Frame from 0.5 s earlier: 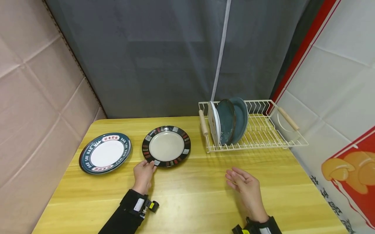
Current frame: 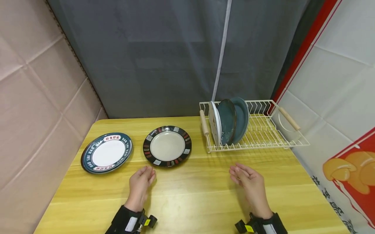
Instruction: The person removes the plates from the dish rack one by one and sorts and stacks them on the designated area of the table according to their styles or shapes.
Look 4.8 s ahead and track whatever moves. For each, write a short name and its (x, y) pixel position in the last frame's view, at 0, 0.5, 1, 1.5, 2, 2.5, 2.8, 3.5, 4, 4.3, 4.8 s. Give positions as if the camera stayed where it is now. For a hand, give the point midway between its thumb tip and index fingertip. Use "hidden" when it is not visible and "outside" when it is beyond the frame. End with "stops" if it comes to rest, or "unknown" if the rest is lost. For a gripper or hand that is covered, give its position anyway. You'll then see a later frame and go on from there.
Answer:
plain gray-blue plate: (240, 121) (240, 121) (240, 121) (240, 121) (240, 120) (244, 115) (259, 107) (273, 112) (232, 141) (211, 157) (199, 171)
left hand: (149, 169) (160, 179) (161, 182) (161, 185) (161, 186) (160, 186) (161, 187) (163, 186) (165, 181) (172, 181) (175, 183)
right hand: (238, 167) (243, 155) (255, 130) (247, 125) (247, 127) (260, 122) (278, 120) (294, 135) (262, 154) (240, 165) (227, 176)

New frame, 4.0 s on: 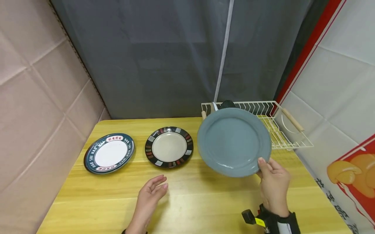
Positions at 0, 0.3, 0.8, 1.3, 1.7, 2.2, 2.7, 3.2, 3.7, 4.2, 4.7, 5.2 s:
plain gray-blue plate: (234, 142) (213, 158) (200, 172) (197, 176) (194, 175) (181, 162) (170, 150) stops
left hand: (166, 182) (173, 182) (176, 184) (175, 188) (170, 187) (160, 178) (154, 166) (156, 161) (156, 160) (155, 161) (154, 163) (153, 165)
right hand: (264, 155) (242, 166) (229, 178) (225, 180) (222, 178) (226, 175) (230, 176) stops

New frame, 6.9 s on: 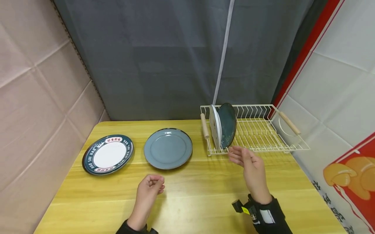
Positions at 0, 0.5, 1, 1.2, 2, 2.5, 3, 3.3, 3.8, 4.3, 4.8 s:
dark teal plate with white blossoms: (228, 125) (228, 125) (228, 125) (228, 125) (231, 123) (241, 115) (258, 109) (254, 117) (226, 147) (206, 169) (200, 176)
left hand: (163, 180) (167, 181) (166, 182) (167, 181) (169, 183) (168, 184) (169, 183) (169, 184) (171, 180) (173, 178) (175, 181)
right hand: (240, 148) (246, 132) (236, 129) (237, 130) (245, 121) (265, 115) (289, 117) (288, 127) (260, 152) (236, 169) (229, 176)

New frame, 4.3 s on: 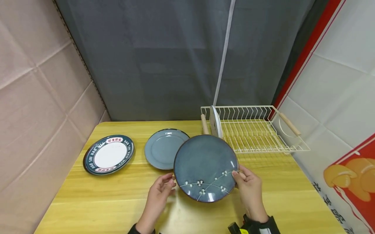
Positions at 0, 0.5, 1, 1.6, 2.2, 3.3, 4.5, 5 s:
dark teal plate with white blossoms: (206, 168) (200, 176) (198, 177) (195, 177) (179, 162) (168, 149) stops
left hand: (173, 178) (175, 181) (174, 183) (172, 185) (158, 176) (154, 162) (151, 163) (158, 167)
right hand: (237, 169) (229, 176) (226, 177) (223, 176) (228, 172) stops

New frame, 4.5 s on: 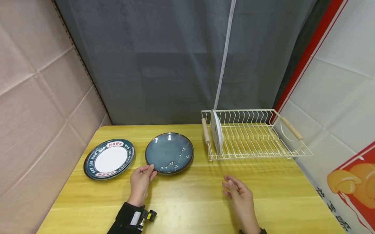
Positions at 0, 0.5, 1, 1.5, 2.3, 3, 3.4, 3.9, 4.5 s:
white watermelon-pattern plate: (217, 132) (217, 132) (217, 132) (217, 132) (217, 132) (217, 131) (220, 131) (226, 132) (228, 134)
left hand: (152, 167) (158, 171) (164, 176) (168, 181) (167, 183) (169, 183) stops
right hand: (231, 180) (231, 179) (232, 175) (236, 160) (226, 140) (221, 140) (227, 138) (241, 129) (246, 127)

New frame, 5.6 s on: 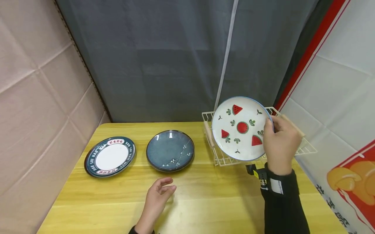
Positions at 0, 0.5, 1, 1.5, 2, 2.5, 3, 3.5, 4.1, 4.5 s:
white watermelon-pattern plate: (243, 128) (221, 156) (203, 178) (198, 186) (197, 187) (196, 189) (189, 182) (172, 157) (170, 151) (170, 150)
left hand: (174, 184) (176, 184) (177, 183) (175, 185) (174, 187) (173, 188) (165, 181) (152, 166) (154, 159) (151, 161)
right hand: (272, 117) (251, 145) (230, 166) (225, 176) (224, 179) (223, 180) (223, 177) (224, 180) (225, 183) (224, 184)

